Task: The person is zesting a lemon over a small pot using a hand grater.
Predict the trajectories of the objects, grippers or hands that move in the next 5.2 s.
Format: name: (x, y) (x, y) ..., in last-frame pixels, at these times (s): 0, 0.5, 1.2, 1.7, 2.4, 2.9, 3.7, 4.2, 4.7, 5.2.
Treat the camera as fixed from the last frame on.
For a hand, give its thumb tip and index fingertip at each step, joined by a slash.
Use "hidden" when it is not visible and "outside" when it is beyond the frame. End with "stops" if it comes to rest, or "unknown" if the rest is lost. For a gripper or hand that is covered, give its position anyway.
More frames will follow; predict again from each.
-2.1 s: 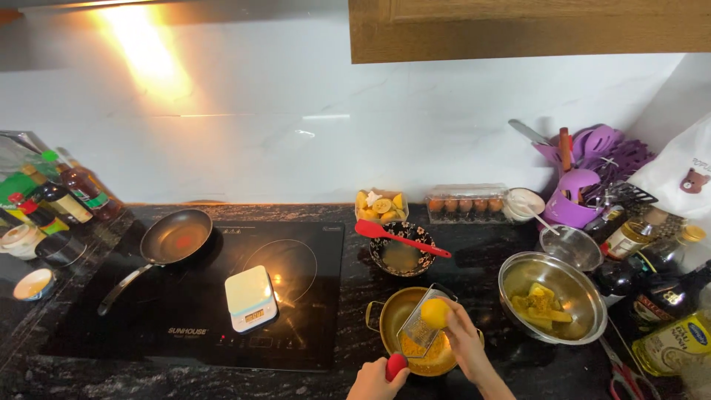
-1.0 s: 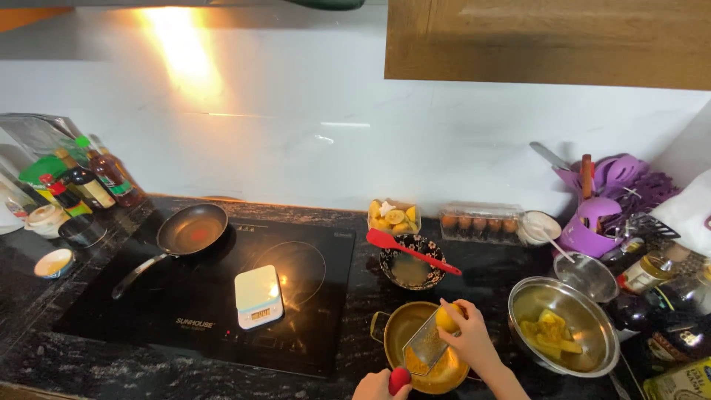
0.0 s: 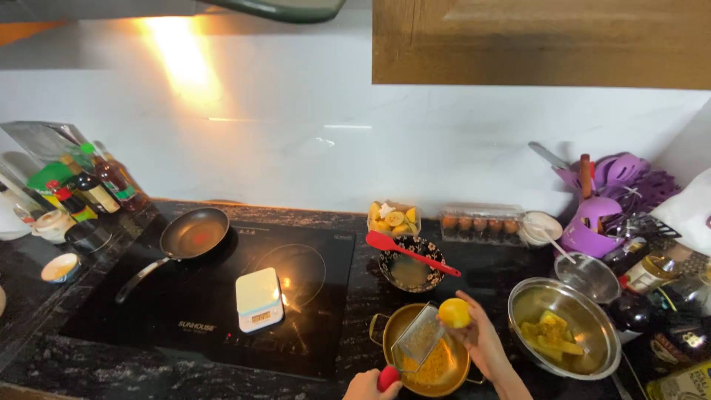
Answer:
yellow lemon: (454, 313) (432, 329) (452, 327) (445, 334) (467, 318) (425, 336) (431, 329) (449, 316) (421, 333) (441, 326)
red-handled metal grater: (416, 341) (420, 335) (429, 354) (424, 346) (417, 347) (418, 332) (418, 347) (412, 331) (417, 331) (418, 348)
left hand: (398, 385)/(380, 384) (406, 381)/(388, 383) (411, 399)/(393, 394) (410, 391)/(393, 386) (394, 393)/(380, 389) (401, 377)/(383, 379) (404, 388)/(388, 387) (396, 380)/(379, 381) (401, 378)/(383, 381) (399, 392)/(383, 387)
right hand: (472, 305)/(457, 293) (428, 347)/(434, 320) (442, 331)/(444, 314) (435, 343)/(437, 323) (466, 310)/(464, 303) (420, 345)/(423, 325) (427, 337)/(426, 320) (463, 302)/(442, 298) (420, 347)/(419, 318) (443, 336)/(437, 311)

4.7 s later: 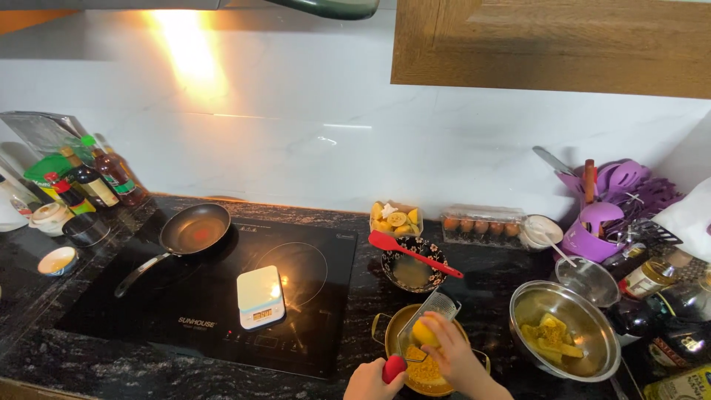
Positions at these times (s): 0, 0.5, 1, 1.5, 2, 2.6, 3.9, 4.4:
yellow lemon: (425, 332) (444, 326) (424, 329) (458, 313) (444, 319) (425, 331) (430, 346) (447, 322)
red-handled metal grater: (420, 331) (421, 348) (421, 345) (417, 342) (415, 338) (420, 334) (427, 344) (426, 349)
left hand: (404, 378)/(386, 380) (402, 392)/(385, 386) (404, 389)/(386, 384) (393, 387)/(378, 385) (398, 385)/(381, 382) (405, 382)/(387, 380) (411, 392)/(398, 374) (410, 394)/(396, 386)
right hand: (425, 347)/(423, 318) (446, 336)/(441, 311) (425, 344)/(419, 316) (456, 320)/(460, 297) (443, 329)/(448, 297) (421, 348)/(423, 313) (421, 360)/(422, 327) (437, 331)/(442, 304)

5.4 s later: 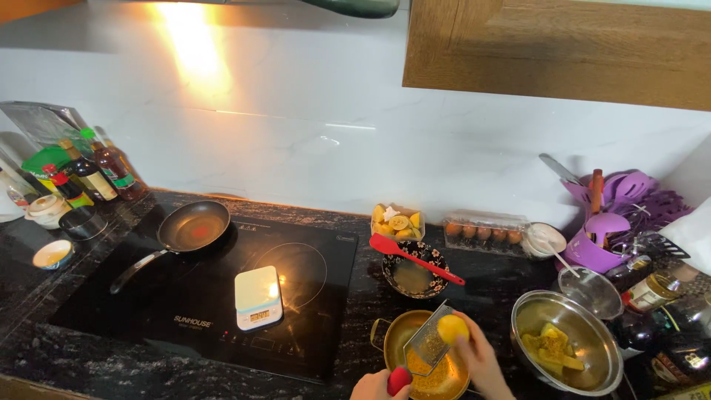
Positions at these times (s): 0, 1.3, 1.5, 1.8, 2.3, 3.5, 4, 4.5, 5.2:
yellow lemon: (452, 329) (439, 329) (425, 341) (451, 323) (432, 338) (463, 327) (430, 342) (446, 327) (424, 337)
right hand: (457, 336)/(454, 315) (437, 344)/(441, 314) (419, 361)/(423, 329) (463, 320)/(459, 304) (431, 354)/(435, 322) (486, 320)/(459, 314) (427, 360)/(433, 329) (470, 317)/(436, 317) (419, 359)/(418, 327)

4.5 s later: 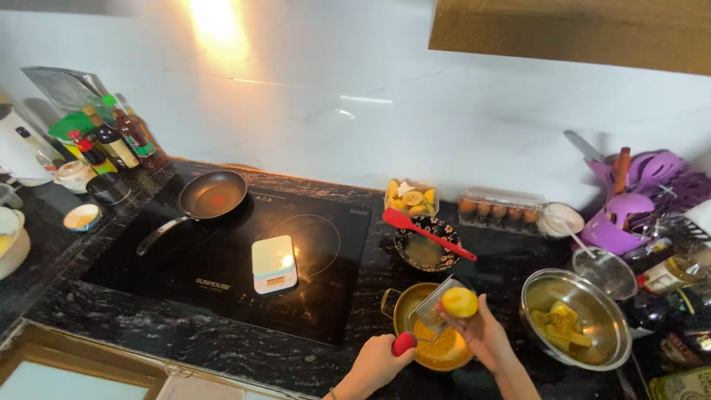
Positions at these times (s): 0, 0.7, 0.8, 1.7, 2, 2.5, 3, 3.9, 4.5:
yellow lemon: (459, 302) (437, 311) (459, 297) (452, 306) (472, 299) (465, 310) (442, 324) (462, 315) (476, 308)
red-handled metal grater: (429, 313) (435, 312) (434, 321) (429, 328) (428, 322) stops
left hand: (414, 352)/(398, 357) (418, 358)/(400, 357) (415, 358)/(396, 357) (408, 366)/(389, 359) stops
right hand: (483, 293)/(449, 293) (432, 332)/(431, 302) (453, 310)/(455, 286) (447, 320)/(446, 295) (470, 308)/(472, 286) (472, 315)/(463, 290) (443, 336)/(452, 305) (451, 331)/(467, 301) (497, 306)/(469, 293)

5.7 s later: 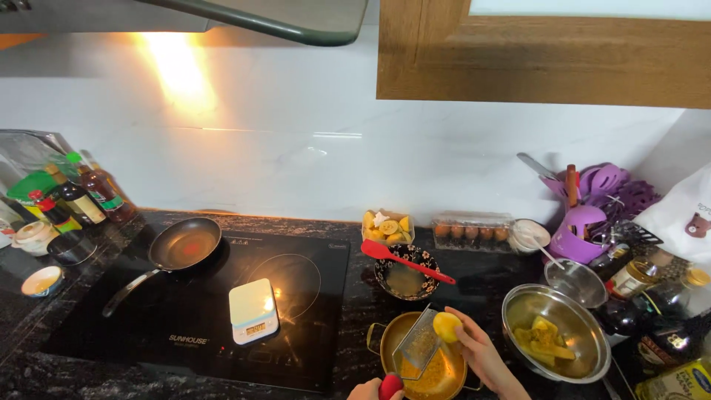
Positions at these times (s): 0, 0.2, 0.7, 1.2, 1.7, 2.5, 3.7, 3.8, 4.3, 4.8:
yellow lemon: (448, 327) (450, 331) (438, 325) (446, 324) (435, 336) (441, 336) (434, 337) (430, 339) (428, 338) (449, 321)
right hand: (457, 324)/(445, 310) (468, 322)/(443, 314) (431, 344)/(435, 314) (461, 321)/(449, 309) (436, 343)/(433, 318) (433, 353)/(430, 323) (431, 352)/(439, 320) (426, 358)/(432, 322) (423, 356)/(415, 332) (443, 329)/(444, 306)

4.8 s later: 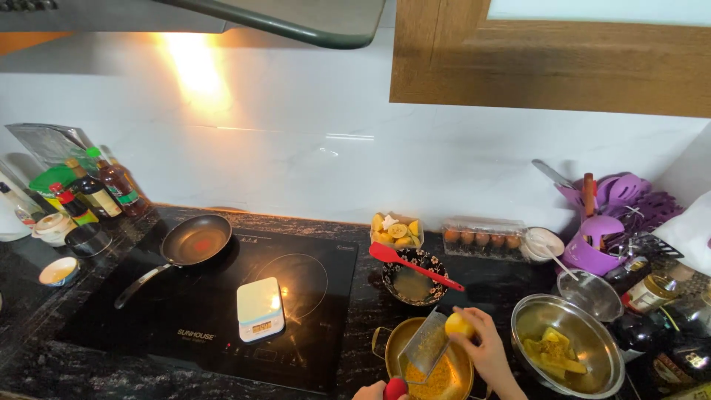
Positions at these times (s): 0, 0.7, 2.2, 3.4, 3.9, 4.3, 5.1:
yellow lemon: (460, 327) (428, 346) (431, 338) (455, 344) (430, 358) (451, 341) (458, 342)
right hand: (454, 334)/(456, 311) (432, 346)/(426, 327) (436, 359)/(427, 337) (448, 355)/(457, 329) (428, 376)/(422, 342) (442, 362)/(436, 337) (476, 338)/(453, 327)

